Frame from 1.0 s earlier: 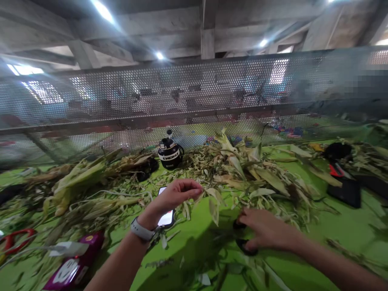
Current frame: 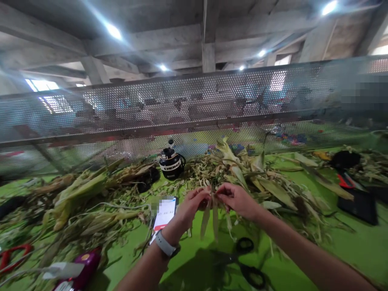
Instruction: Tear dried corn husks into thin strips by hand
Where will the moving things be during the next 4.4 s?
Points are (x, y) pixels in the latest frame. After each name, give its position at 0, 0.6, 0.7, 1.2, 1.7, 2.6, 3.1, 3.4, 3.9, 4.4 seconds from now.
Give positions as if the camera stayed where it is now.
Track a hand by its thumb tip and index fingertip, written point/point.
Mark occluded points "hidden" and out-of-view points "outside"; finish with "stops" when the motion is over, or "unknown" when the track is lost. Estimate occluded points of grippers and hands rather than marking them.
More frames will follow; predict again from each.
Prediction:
pale corn husk strips: (213, 205) (215, 201) (215, 200) (209, 202) (210, 195) (207, 196) (210, 194) (209, 195) (212, 194) (209, 204)
left hand: (211, 191)/(212, 196) (214, 195)/(213, 195) (213, 194)/(212, 194) (209, 190)/(207, 189) (208, 191)/(209, 187) (208, 188)/(208, 192) (209, 189)/(208, 194) (205, 186)/(204, 191) (205, 187)/(205, 190) (208, 190)/(205, 195)
right hand: (213, 196)/(217, 197) (216, 193)/(216, 192) (217, 193)/(217, 190) (218, 200)/(217, 201) (215, 199)/(215, 199) (215, 197)/(215, 201) (215, 193)/(219, 200) (214, 197)/(219, 204) (218, 192)/(223, 198) (222, 189)/(223, 191)

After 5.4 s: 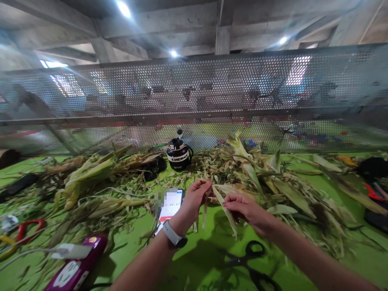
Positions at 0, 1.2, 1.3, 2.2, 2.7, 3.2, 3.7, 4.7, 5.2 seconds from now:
pale corn husk strips: (218, 198) (228, 210) (231, 208) (217, 199) (223, 199) (223, 196) (225, 193) (225, 191) (230, 195)
left hand: (214, 181)/(211, 186) (224, 204)/(222, 201) (224, 204)/(222, 202) (217, 184)/(220, 187) (219, 184)/(217, 197) (218, 186)/(216, 192) (224, 193)/(220, 202) (223, 195)/(220, 197) (227, 196)/(226, 200)
right hand: (223, 206)/(229, 210) (231, 191)/(228, 191) (231, 193)/(228, 193) (220, 207)/(222, 198) (228, 196)/(231, 201) (238, 178)/(230, 180) (233, 186)/(232, 184) (230, 185)/(230, 196) (233, 181)/(237, 194)

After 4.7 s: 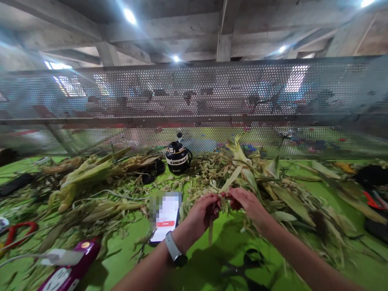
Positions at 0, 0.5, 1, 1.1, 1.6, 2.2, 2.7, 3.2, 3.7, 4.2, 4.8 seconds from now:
pale corn husk strips: (223, 196) (228, 201) (221, 194) (220, 196) (219, 196) (219, 198) (225, 198) (225, 199) (228, 210) (238, 234) (230, 214)
left hand: (221, 200)/(219, 202) (225, 201)/(224, 206) (216, 193)/(215, 193) (217, 194)/(215, 194) (214, 191)/(215, 188) (217, 194)/(218, 192) (225, 202)/(226, 206) (226, 204)/(225, 209) (226, 207)/(221, 215) (235, 228)/(233, 233) (224, 208)/(224, 209)
right hand: (228, 190)/(229, 202) (231, 186)/(235, 200) (228, 199)/(228, 201) (226, 201)/(227, 201) (224, 208)/(223, 205) (221, 209)/(218, 212) (230, 195)/(227, 198) (227, 201)/(223, 194) (238, 199)/(230, 198) (223, 209)/(217, 207) (235, 211)/(240, 217)

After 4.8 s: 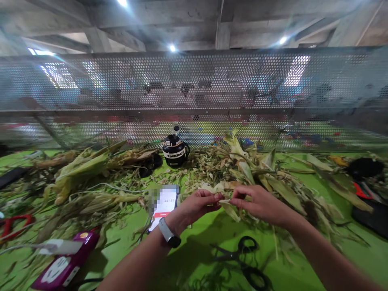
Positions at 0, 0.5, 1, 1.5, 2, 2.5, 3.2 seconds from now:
pale corn husk strips: (226, 205) (221, 197) (221, 205) (218, 198) (222, 195) stops
left hand: (220, 198)/(220, 200) (216, 198)/(212, 200) (219, 200)/(216, 202) (224, 211)/(222, 210) (223, 204)/(218, 200) (221, 204)/(219, 199) (223, 206)/(221, 200)
right hand: (230, 201)/(235, 207) (233, 195)/(220, 188) (226, 205)/(218, 206) (222, 200)/(220, 200) (225, 196)/(223, 197) (227, 192)/(223, 192) (226, 191)/(224, 191)

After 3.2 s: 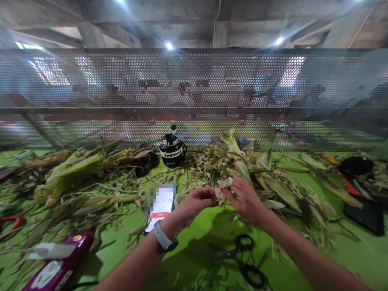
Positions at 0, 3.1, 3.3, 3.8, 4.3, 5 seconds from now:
pale corn husk strips: (222, 193) (223, 210) (220, 210) (226, 225) (227, 211) (229, 208)
left hand: (220, 205)/(219, 199) (219, 214)/(218, 214) (216, 214)/(216, 215) (221, 230)/(222, 236) (225, 210)/(223, 207) (224, 203)/(222, 204)
right hand: (224, 190)/(222, 190) (233, 213)/(227, 202) (226, 215)/(223, 212) (225, 216)/(225, 221) (233, 198)/(233, 204) (231, 194)/(233, 202)

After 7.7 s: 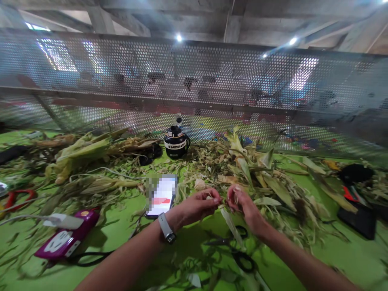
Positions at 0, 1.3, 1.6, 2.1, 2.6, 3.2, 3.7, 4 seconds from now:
left hand: (220, 202)/(218, 201) (218, 196)/(217, 195) (220, 198)/(218, 197) (224, 203)/(221, 202) (226, 206)/(224, 207) (222, 200)/(219, 200) stops
right hand: (235, 188)/(230, 201) (228, 192)/(226, 191) (230, 203)/(226, 205) (231, 199)/(231, 198) (228, 199)/(234, 201) (226, 197)/(225, 199) (226, 194)/(229, 195) (227, 193)/(229, 188)

